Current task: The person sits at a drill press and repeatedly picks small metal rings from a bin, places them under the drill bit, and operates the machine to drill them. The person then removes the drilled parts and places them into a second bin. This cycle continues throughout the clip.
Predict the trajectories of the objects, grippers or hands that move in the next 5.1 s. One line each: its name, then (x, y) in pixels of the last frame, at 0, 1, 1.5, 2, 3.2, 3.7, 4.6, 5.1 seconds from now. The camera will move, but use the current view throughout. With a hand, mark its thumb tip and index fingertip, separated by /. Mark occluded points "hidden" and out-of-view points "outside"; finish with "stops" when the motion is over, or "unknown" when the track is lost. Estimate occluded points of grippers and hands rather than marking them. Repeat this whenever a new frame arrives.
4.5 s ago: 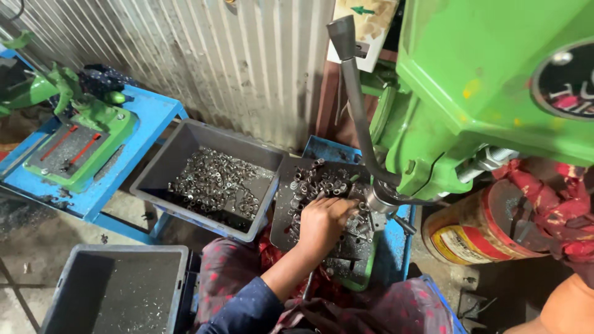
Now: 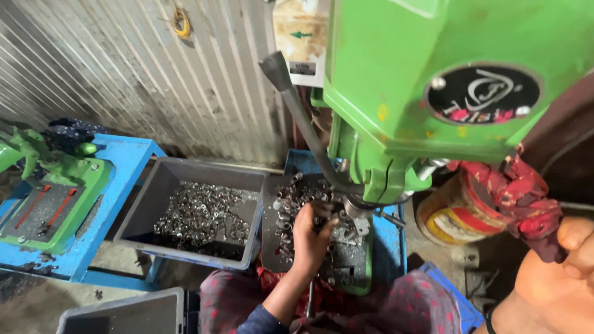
red cloth-wrapped drill feed lever: hidden hidden hidden (535, 151) (550, 116) (512, 179) hidden hidden
left hand: (337, 222)/(325, 217) (327, 221)/(324, 215) (331, 228)/(332, 215) (351, 249)/(335, 208) (337, 222)/(336, 211) (337, 225)/(339, 205) (315, 214)/(319, 208) (304, 173)/(296, 170)

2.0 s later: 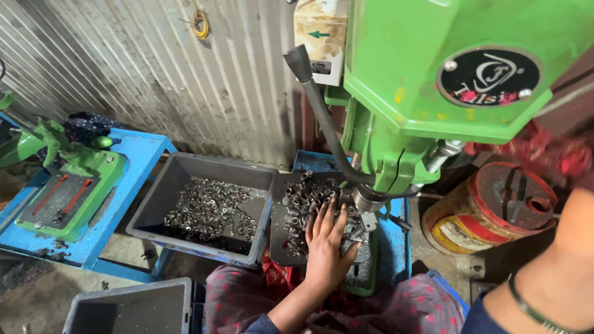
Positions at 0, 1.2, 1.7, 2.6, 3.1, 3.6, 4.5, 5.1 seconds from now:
red cloth-wrapped drill feed lever: (543, 153) (558, 118) (520, 182) hidden hidden (541, 123) (542, 131) (547, 148)
left hand: (357, 247)/(343, 205) (344, 219)/(343, 208) (344, 221)/(347, 202) (323, 211)/(327, 205) (313, 171)/(305, 168) (304, 182)/(306, 176) (350, 215)/(346, 202) (350, 217)/(347, 207)
right hand: outside outside outside/(581, 265) unknown

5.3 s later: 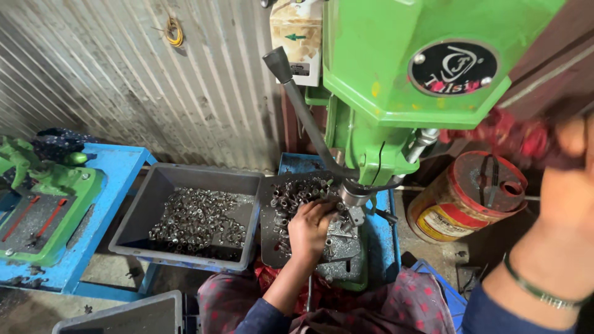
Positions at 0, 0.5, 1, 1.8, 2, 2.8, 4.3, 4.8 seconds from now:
red cloth-wrapped drill feed lever: (515, 137) (490, 178) (526, 110) (515, 116) (511, 116) (489, 169) hidden hidden
left hand: (334, 214)/(332, 204) (335, 214)/(329, 206) (331, 207)/(328, 207) (335, 219)/(330, 208) (334, 214)/(333, 203) (321, 208)/(322, 196) (324, 243)/(327, 239) (339, 216)/(331, 201)
right hand: (587, 153)/(581, 178) (593, 268)/(563, 273) (589, 103)/(586, 133) (585, 102)/(585, 129) (578, 120)/(579, 145) (574, 247)/(563, 246) unknown

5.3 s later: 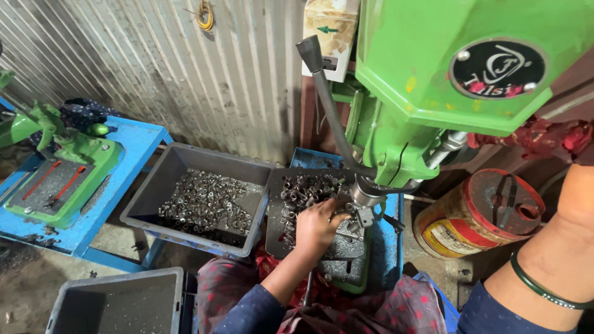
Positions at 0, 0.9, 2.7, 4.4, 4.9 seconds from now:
red cloth-wrapped drill feed lever: (543, 136) (507, 189) (548, 142) hidden hidden
left hand: (349, 214)/(339, 202) (342, 221)/(341, 197) (361, 245)/(340, 205) (332, 206)/(336, 205) (337, 214)/(336, 204)
right hand: outside (591, 295)/(570, 291) outside unknown

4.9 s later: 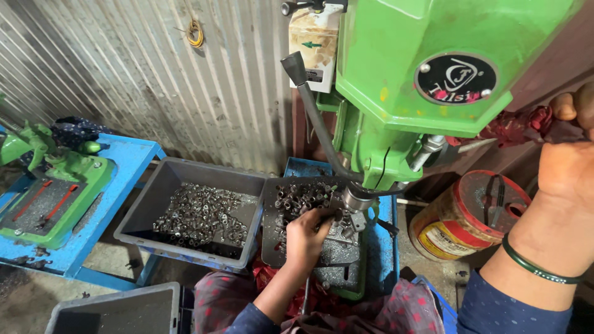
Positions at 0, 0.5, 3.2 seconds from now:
red cloth-wrapped drill feed lever: hidden (515, 133) (522, 146)
left hand: (331, 220)/(330, 211) (337, 221)/(334, 217) (343, 222)/(334, 207)

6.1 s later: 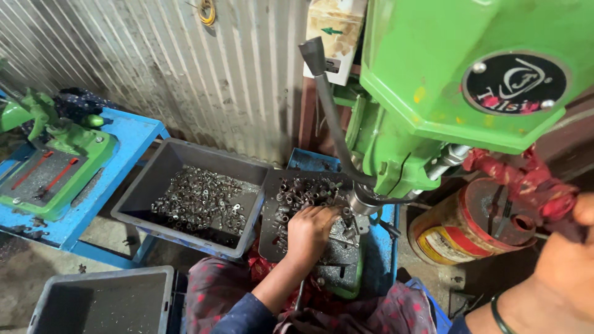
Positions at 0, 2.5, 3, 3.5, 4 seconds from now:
red cloth-wrapped drill feed lever: (529, 184) (563, 140) (565, 140) (563, 140) (520, 192)
right hand: outside outside outside outside outside/(591, 274)

